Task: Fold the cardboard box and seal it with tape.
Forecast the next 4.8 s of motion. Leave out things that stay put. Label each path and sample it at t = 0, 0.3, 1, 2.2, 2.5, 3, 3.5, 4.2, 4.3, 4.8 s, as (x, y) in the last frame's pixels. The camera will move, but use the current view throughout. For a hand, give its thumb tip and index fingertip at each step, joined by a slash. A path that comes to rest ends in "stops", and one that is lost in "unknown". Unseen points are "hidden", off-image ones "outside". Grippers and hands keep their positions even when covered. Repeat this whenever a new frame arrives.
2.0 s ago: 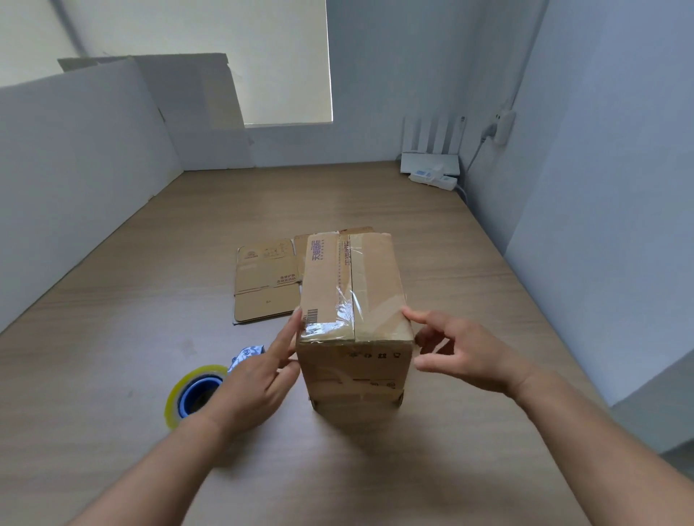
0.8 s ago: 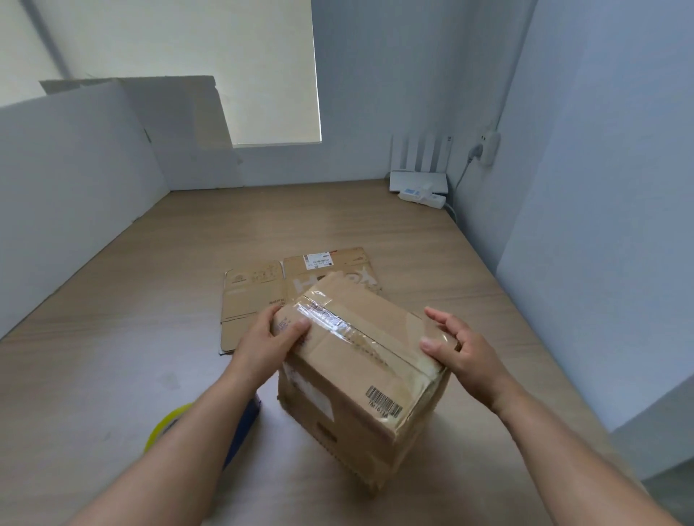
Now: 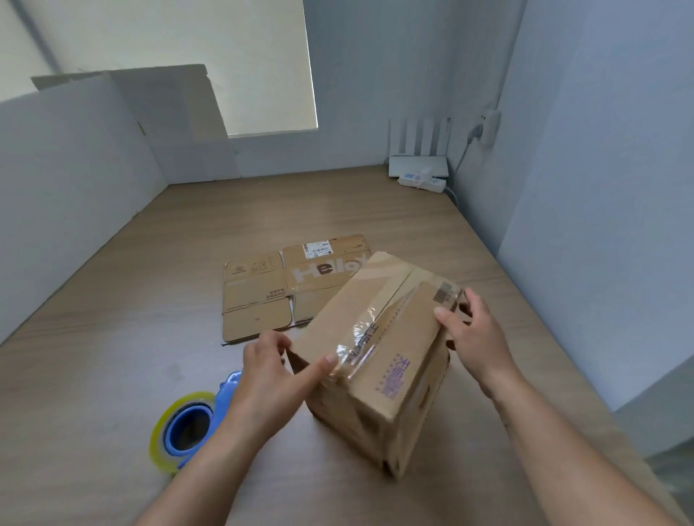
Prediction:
small brown cardboard box with purple print: (377, 358) (357, 356) (335, 319) (328, 319) (329, 321) (318, 326) stops
blue tape dispenser with yellowish tape roll: (201, 427) (201, 427) (201, 427) (197, 427) (201, 407) (186, 365) (184, 346) (138, 363) (154, 363) (184, 359)
left hand: (337, 358)/(291, 340) (346, 381)/(302, 320) (327, 324)/(281, 284) (237, 424)/(193, 416) (231, 406)/(218, 402) (203, 370)/(223, 343) (211, 347)/(234, 335) (197, 342)/(199, 351) (215, 341)/(211, 351) (236, 344)/(228, 351)
right hand: (436, 305)/(460, 284) (391, 295)/(385, 282) (341, 301)/(371, 264) (337, 301)/(366, 266) (339, 296)/(364, 269) (280, 300)/(284, 276) (293, 285)/(290, 291) (392, 303)/(390, 322) (398, 308)/(397, 328) (393, 322)/(390, 340)

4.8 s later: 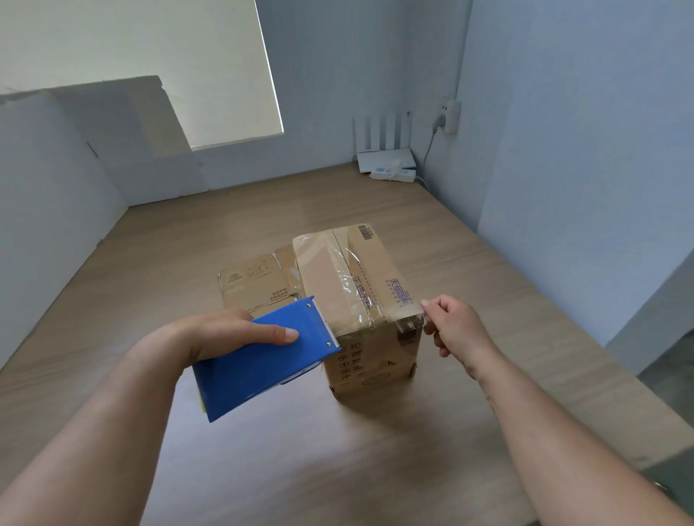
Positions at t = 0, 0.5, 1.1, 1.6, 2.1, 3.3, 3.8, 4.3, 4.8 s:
blue tape dispenser with yellowish tape roll: (264, 357) (266, 358) (232, 379) (178, 422) (233, 418) (228, 424) stops
left hand: (297, 338)/(275, 352) (299, 340)/(279, 352) (272, 358)/(248, 377) (221, 398)/(189, 394) (257, 408)/(238, 423) (331, 306)/(306, 285) (349, 338)/(316, 286) (304, 339)/(294, 302) (301, 340)/(301, 338)
right hand: (422, 298)/(423, 315) (360, 304)/(404, 274) (353, 310)/(398, 270) (369, 298)/(410, 265) (355, 307)/(399, 269) (359, 303)/(390, 283) (372, 330)/(391, 291) (410, 312)/(386, 294) (398, 334)/(388, 299)

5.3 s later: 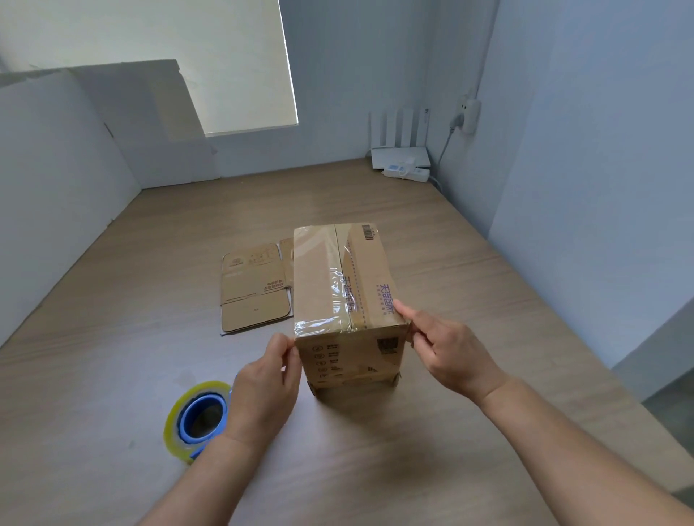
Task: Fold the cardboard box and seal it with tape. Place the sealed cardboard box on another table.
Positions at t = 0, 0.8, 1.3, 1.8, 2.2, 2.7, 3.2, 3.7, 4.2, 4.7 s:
small brown cardboard box with purple print: (349, 309) (346, 301) (346, 300) (350, 300) (366, 350) (344, 297) (340, 311) (313, 309) (234, 313) outside
left hand: (293, 351)/(291, 359) (301, 341)/(301, 304) (301, 341)/(298, 310) (289, 289)/(307, 283) (305, 296)/(322, 313) (269, 274)/(297, 286) (293, 314)/(299, 318) (257, 317)/(261, 332) (161, 382)/(173, 395) unknown
right hand: (417, 333)/(395, 301) (402, 320)/(389, 291) (401, 327)/(399, 309) (399, 258)/(385, 283) (408, 270)/(384, 307) (400, 253)/(382, 274) (390, 319)/(377, 304) (361, 284)/(379, 306) (302, 281)/(321, 301) outside

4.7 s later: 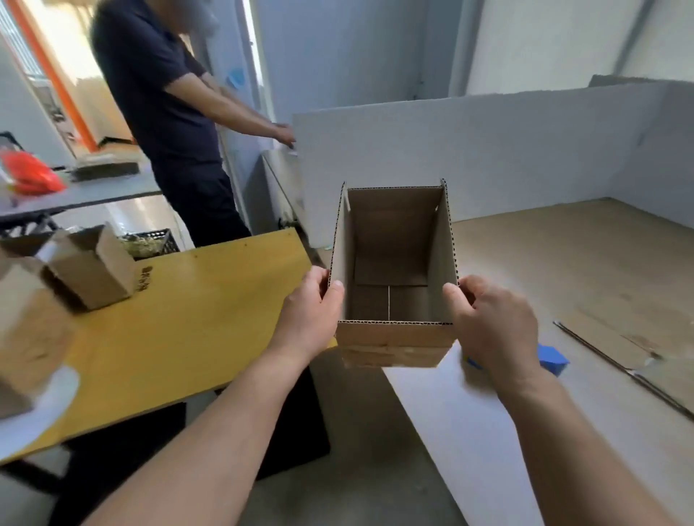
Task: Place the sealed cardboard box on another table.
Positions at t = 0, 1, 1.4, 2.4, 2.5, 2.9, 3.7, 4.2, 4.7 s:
small brown cardboard box with purple print: (395, 277) (121, 284) (139, 259) (152, 249) (152, 249) (154, 248) (154, 248) (154, 248) hidden
left hand: (335, 275)/(331, 271) (12, 289)/(21, 290) (58, 251)/(63, 251) (97, 232)/(94, 231) (97, 232)/(92, 232) (77, 243)/(66, 234) (168, 320)/(162, 304) (358, 332)/(348, 312) (566, 342)/(554, 308)
right hand: (450, 281)/(453, 298) (108, 267)/(129, 275) (139, 232)/(152, 243) (165, 221)/(169, 229) (161, 219)/(170, 230) (128, 224)/(136, 213) (208, 325)/(221, 309) (402, 338)/(414, 324) (656, 406)/(667, 396)

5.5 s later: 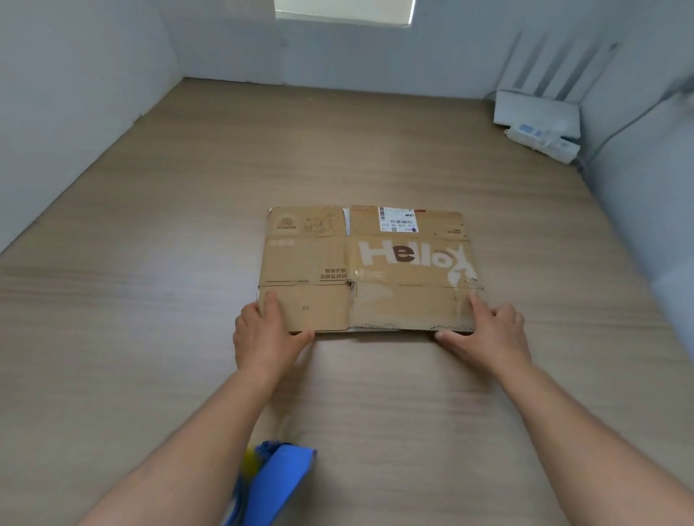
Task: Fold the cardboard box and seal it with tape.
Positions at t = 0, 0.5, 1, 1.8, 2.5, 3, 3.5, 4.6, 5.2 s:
brown cardboard box with Hello lettering: (369, 269) (448, 262) (548, 300) (550, 472) (541, 466) (514, 408) (492, 396) outside (510, 512)
left hand: (312, 329)/(267, 290) (330, 243)/(311, 258) (393, 293)/(386, 340) (417, 424)/(402, 380) (483, 471)/(472, 422) (449, 381)/(366, 329) (418, 342)/(387, 337) outside/(401, 501) (398, 498)/(419, 481)
right hand: (436, 329)/(472, 294) (571, 269)/(605, 220) (636, 339)/(639, 355) (686, 342)/(646, 369) outside/(659, 306) (664, 265)/outside (579, 328)/(587, 327) outside/(534, 503) (671, 448)/(580, 424)

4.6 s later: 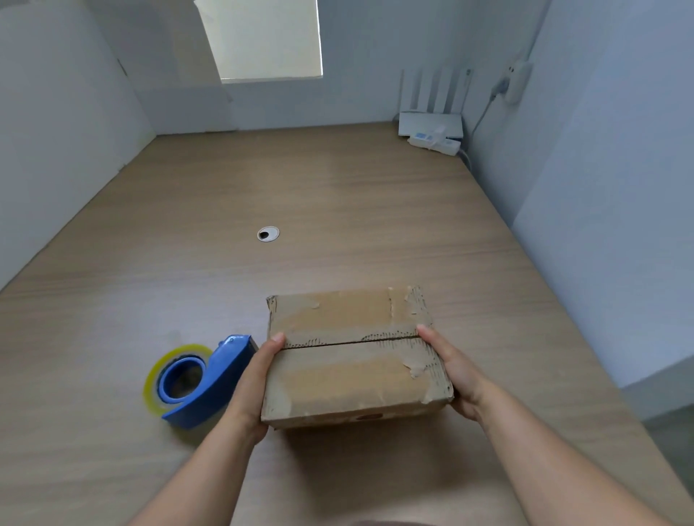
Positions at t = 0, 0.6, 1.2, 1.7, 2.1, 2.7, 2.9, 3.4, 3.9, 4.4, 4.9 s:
blue tape dispenser with yellowish tape roll: (201, 382) (201, 382) (201, 382) (201, 382) (201, 382) (201, 382) (201, 382) (193, 373) (245, 304) (339, 327) (353, 319)
brown cardboard box with Hello lettering: (355, 358) (351, 319) (344, 323) (362, 346) (361, 344) (357, 343) (353, 345) (349, 346) (350, 348) (362, 356) (366, 352)
left hand: (286, 339)/(301, 345) (268, 297)/(293, 306) (257, 297)/(286, 311) (293, 326)/(300, 339) (286, 320)/(270, 306) (335, 348)/(310, 308) (338, 348)/(314, 314) (242, 374)/(202, 378) (292, 295)/(267, 302) (345, 335)/(319, 326) (354, 329)/(330, 322)
right hand: (417, 328)/(392, 341) (440, 274)/(408, 283) (445, 265)/(427, 270) (429, 300)/(397, 325) (415, 307)/(421, 296) (375, 327)/(393, 289) (372, 336)/(387, 296) (374, 336)/(387, 298) (374, 335)/(389, 298) (396, 317)/(395, 277) (377, 305)/(380, 311)

